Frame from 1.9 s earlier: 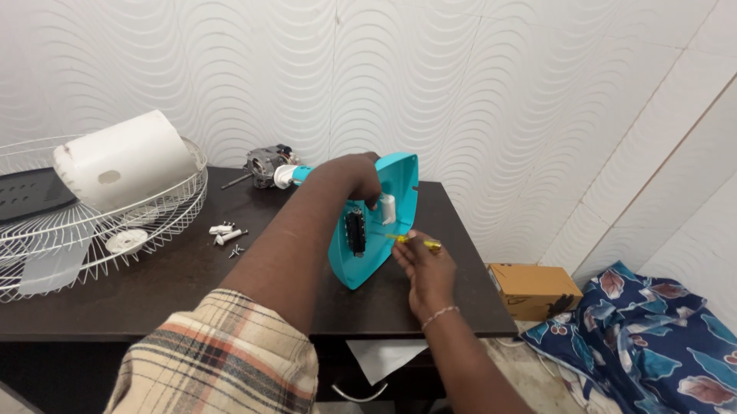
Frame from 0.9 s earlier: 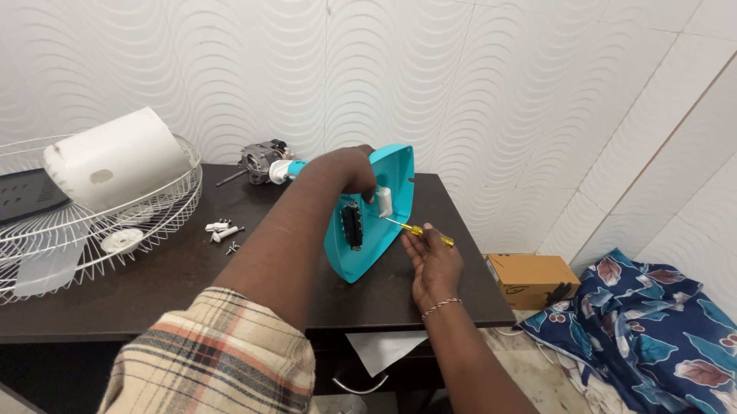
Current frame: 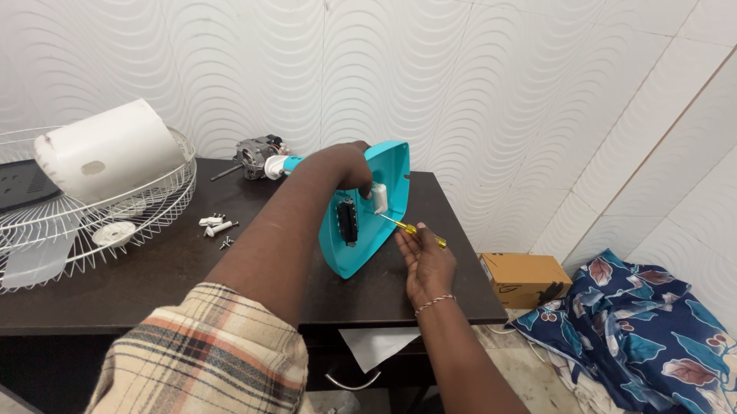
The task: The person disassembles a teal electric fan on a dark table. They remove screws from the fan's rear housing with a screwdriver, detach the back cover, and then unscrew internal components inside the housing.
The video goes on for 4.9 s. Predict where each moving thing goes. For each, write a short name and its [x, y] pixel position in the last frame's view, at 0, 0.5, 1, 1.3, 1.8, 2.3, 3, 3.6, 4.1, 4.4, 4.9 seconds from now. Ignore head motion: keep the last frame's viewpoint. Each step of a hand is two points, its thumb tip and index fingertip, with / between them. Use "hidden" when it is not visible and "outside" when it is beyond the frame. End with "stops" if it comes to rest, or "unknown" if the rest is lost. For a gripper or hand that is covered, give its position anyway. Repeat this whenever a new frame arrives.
teal fan base with stand and motor: [365, 210] [365, 210] [365, 211] [366, 211] [365, 209] [364, 209] [367, 205] [363, 194] stops
yellow-handled screwdriver: [411, 229] [410, 230] [405, 227] [403, 223] [402, 222] [418, 215] [406, 228] [408, 227] [436, 226] [431, 225] [438, 214]
white cylindrical capacitor: [380, 198] [380, 199] [378, 200] [379, 199] [377, 214] stops
left hand: [363, 197]/[363, 155] [362, 197]/[362, 156] [364, 198]/[363, 157] [365, 198]/[368, 156] [368, 198]/[367, 156] [368, 196]/[367, 155] [386, 181]/[373, 154] [355, 197]/[328, 175] [360, 226]/[328, 190] [360, 228]/[334, 199] [360, 229]/[340, 206]
right hand: [420, 226]/[419, 230] [418, 225]/[421, 228] [410, 224]/[407, 233] [403, 224]/[405, 221] [405, 219]/[423, 214] [405, 220]/[407, 221] [405, 227]/[415, 207] [415, 233]/[422, 228] [441, 208]/[445, 201] [419, 216]/[422, 212] [427, 219]/[434, 197]

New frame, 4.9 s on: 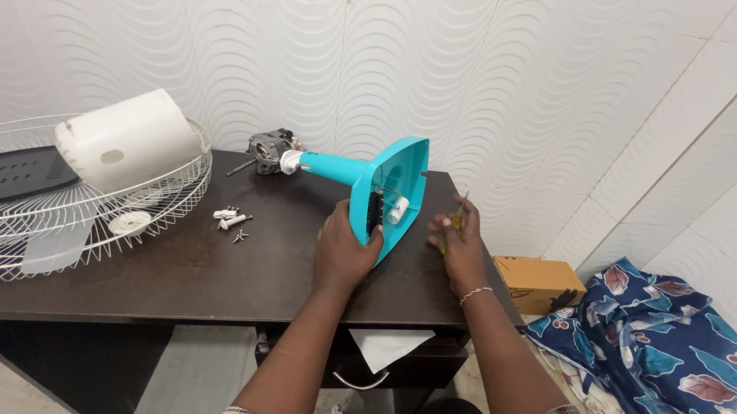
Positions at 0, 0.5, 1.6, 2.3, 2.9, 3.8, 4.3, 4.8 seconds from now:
yellow-handled screwdriver: [457, 217] [435, 208] [432, 224] [433, 221] [431, 221] [429, 217] [430, 213] [430, 211]
right hand: [446, 221]/[453, 200] [436, 222]/[441, 213] [434, 224]/[435, 222] [439, 219]/[437, 222] [434, 223]/[433, 222] [431, 225]/[435, 221] [437, 209]/[449, 211] [438, 209]/[455, 202]

